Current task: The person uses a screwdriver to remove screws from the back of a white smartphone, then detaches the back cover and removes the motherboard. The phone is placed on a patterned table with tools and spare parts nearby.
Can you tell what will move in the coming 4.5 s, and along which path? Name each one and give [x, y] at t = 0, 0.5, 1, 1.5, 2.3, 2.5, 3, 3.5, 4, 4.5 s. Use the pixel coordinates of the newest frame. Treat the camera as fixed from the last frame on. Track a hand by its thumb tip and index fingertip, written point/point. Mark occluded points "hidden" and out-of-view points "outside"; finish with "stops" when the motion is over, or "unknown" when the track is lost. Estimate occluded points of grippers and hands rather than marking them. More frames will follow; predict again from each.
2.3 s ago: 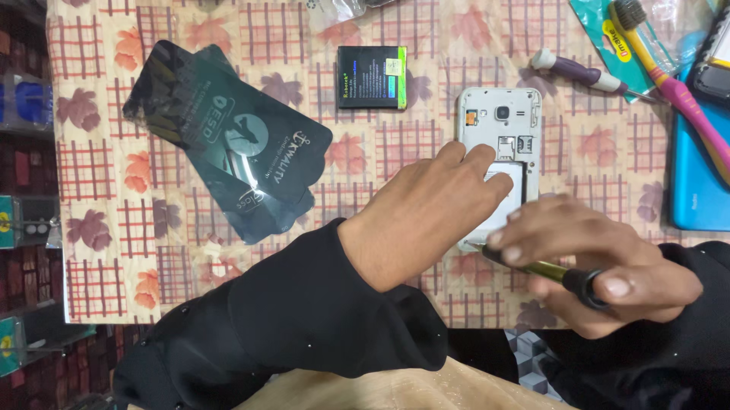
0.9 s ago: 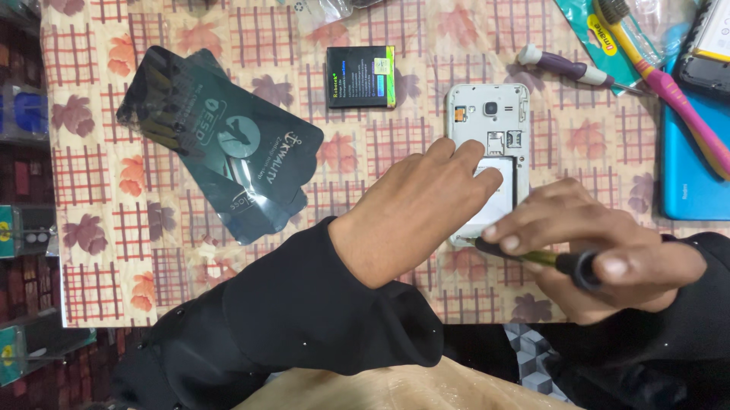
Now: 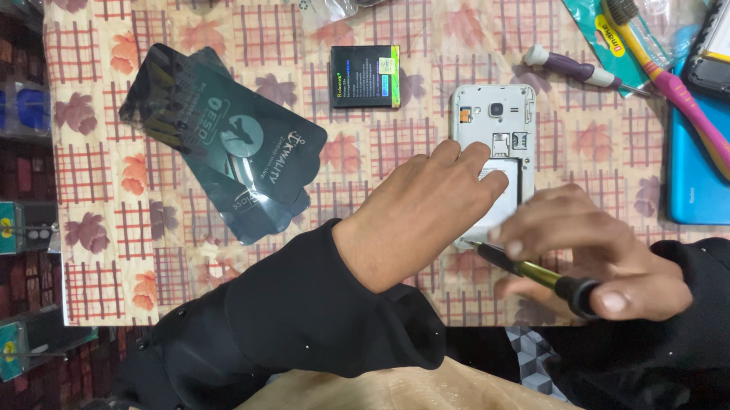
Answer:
green and black screwdriver: [534, 272] [627, 247] [653, 212] [657, 156] [610, 170] [581, 178] [568, 190] [536, 242] [646, 139] [636, 145]
white smartphone housing: [495, 162] [492, 168] [492, 173] [488, 175] [488, 169] [488, 168] [487, 168] [497, 229] [498, 237] [501, 236]
left hand: [457, 203]/[476, 185] [465, 231]/[475, 213] [479, 249]/[503, 199] [481, 254]/[468, 258] [458, 236]/[463, 226] [426, 193]/[440, 176] [412, 189]/[435, 162] [441, 153]/[455, 136] [482, 225]/[490, 170] [486, 223]/[491, 173]
right hand: [543, 295]/[526, 263] [576, 247]/[639, 217] [632, 218]/[690, 183] [664, 165]/[696, 147] [578, 190]/[669, 124] [555, 198]/[639, 139] [548, 210]/[621, 151] [533, 258]/[555, 200] [607, 154]/[660, 124] [594, 159]/[702, 107]

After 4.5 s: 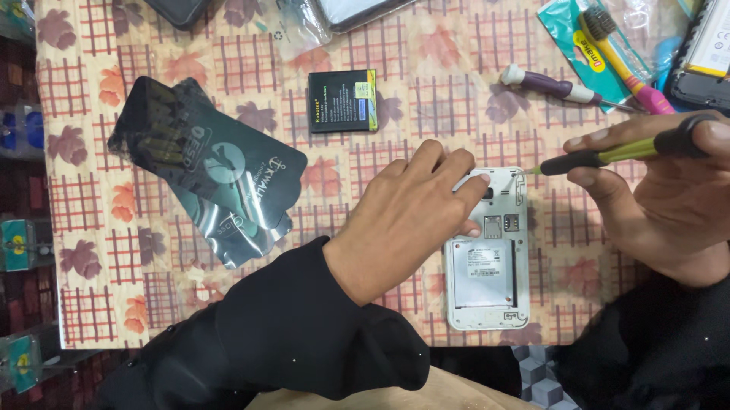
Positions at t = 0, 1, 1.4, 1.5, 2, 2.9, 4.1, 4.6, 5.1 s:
green and black screwdriver: [616, 154] [606, 167] [603, 166] [599, 166] [601, 169] [605, 170] [614, 175] [619, 175] [607, 214]
right hand: [578, 168]/[675, 117] [587, 183]/[662, 138] [579, 190]/[662, 141] [567, 190]/[657, 142] [563, 184]/[672, 135] [557, 178]/[656, 127] [548, 181]/[647, 147] [552, 178]/[648, 139] [546, 238]/[547, 203]

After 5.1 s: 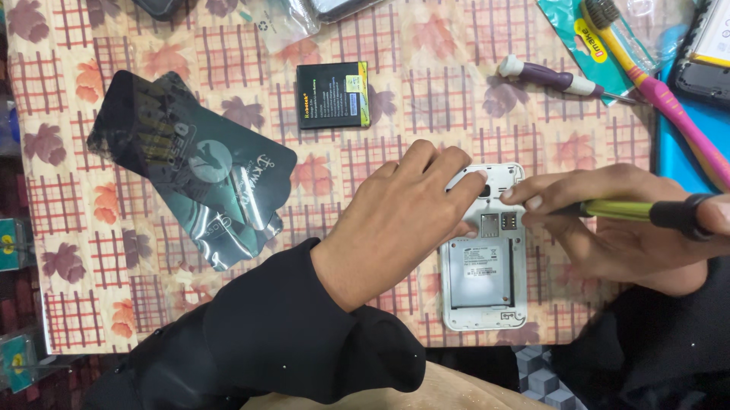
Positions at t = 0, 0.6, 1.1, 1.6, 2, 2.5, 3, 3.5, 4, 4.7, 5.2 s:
green and black screwdriver: [607, 210] [595, 221] [593, 223] [579, 217] [585, 211] [577, 218] [578, 230] [598, 210] [621, 206] [607, 186] [611, 168]
left hand: [468, 236]/[467, 184] [467, 234]/[467, 183] [470, 236]/[468, 184] [467, 239]/[467, 183] [468, 254]/[467, 185] [468, 251]/[464, 185] [468, 252]/[474, 167] stops
right hand: [544, 234]/[545, 198] [542, 236]/[535, 209] [537, 239]/[530, 212] [544, 228]/[564, 187] [534, 230]/[546, 203] [551, 238]/[582, 201] [517, 240]/[516, 209] [539, 235]/[553, 203] [544, 221]/[583, 190] [548, 209]/[562, 162] [565, 177]/[680, 153]

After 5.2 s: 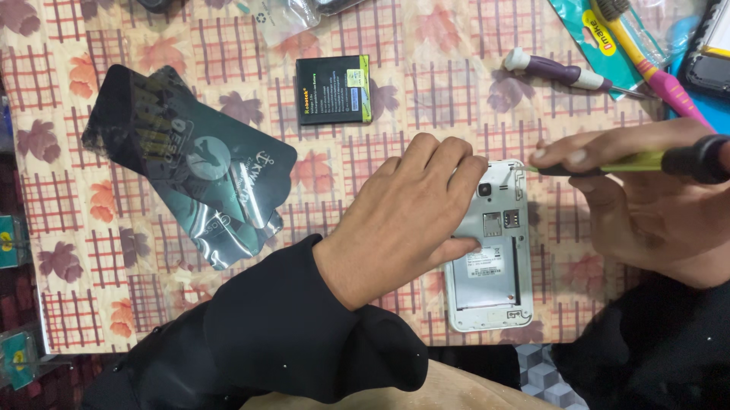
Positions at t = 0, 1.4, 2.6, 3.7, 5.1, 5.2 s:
green and black screwdriver: [622, 164] [618, 175] [599, 114] [505, 85] stops
white smartphone housing: [487, 245] [486, 244] [487, 244] [499, 208] [504, 205] [515, 204]
left hand: [470, 251]/[474, 167] [470, 252]/[470, 163] [475, 254]/[476, 162] [496, 208]/[486, 119] [445, 160]/[448, 133] [447, 152]/[454, 141]
right hand: [572, 173]/[700, 149] [550, 181]/[560, 154] [559, 145]/[643, 59] [531, 181]/[529, 111] [553, 200]/[550, 98] [563, 198]/[550, 90]

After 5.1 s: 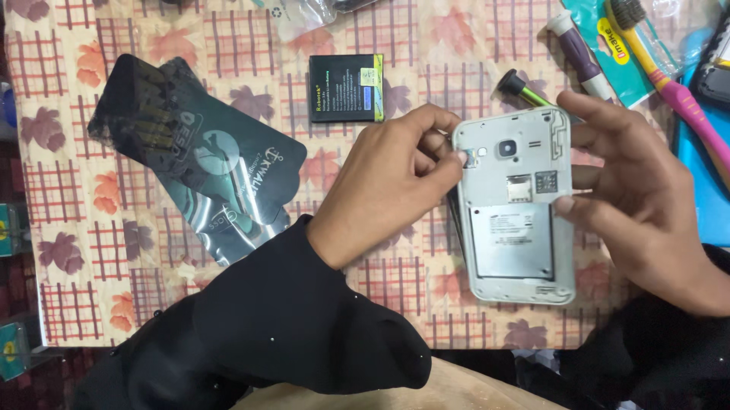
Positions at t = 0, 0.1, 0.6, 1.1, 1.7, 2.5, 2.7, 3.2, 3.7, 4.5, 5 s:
white smartphone housing: [516, 206] [527, 205] [572, 182] [568, 159] [523, 189] [517, 189] [522, 185] [515, 188] [516, 189] [513, 186] [522, 181]
copper-backed phone display: [454, 214] [462, 223] [491, 200] [473, 173] [451, 117] stops
left hand: [459, 159]/[462, 133] [461, 151]/[466, 140] [456, 161]/[453, 146] [440, 136]/[436, 103] [502, 207]/[476, 134] [492, 208]/[470, 155] [500, 201]/[466, 159] [493, 227]/[470, 153] [489, 221]/[465, 151] [496, 201]/[467, 128] [500, 197]/[456, 96]
right hand: [564, 202]/[565, 101] [574, 200]/[565, 93] [632, 177]/[622, 64] [625, 165]/[647, 48] [537, 213]/[594, 87] [525, 204]/[572, 101] [526, 199]/[577, 92] [522, 194]/[574, 122] [523, 193]/[573, 113] [529, 190]/[560, 88] [539, 183]/[585, 82]

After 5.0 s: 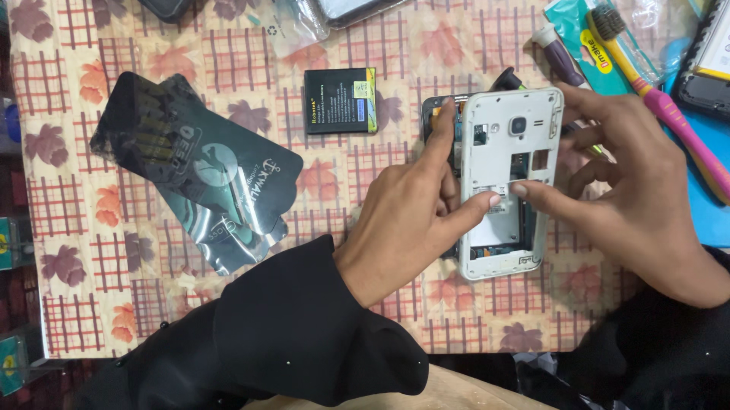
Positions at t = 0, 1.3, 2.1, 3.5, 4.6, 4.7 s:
white smartphone housing: [509, 184] [422, 105] [395, 176] [414, 195] [403, 230] [399, 233]
blue phone motherboard: [495, 220] [497, 188] [498, 192] [499, 198] stops
left hand: [488, 200]/[444, 104] [415, 83]/[428, 64] [380, 208]/[386, 167] [388, 217]/[410, 181] [378, 258]/[415, 218] [384, 234]/[426, 207]
right hand: [525, 186]/[564, 88] [519, 183]/[520, 159] [520, 182]/[517, 171] [455, 203]/[450, 160] [475, 195]/[465, 182] [460, 196]/[452, 186]

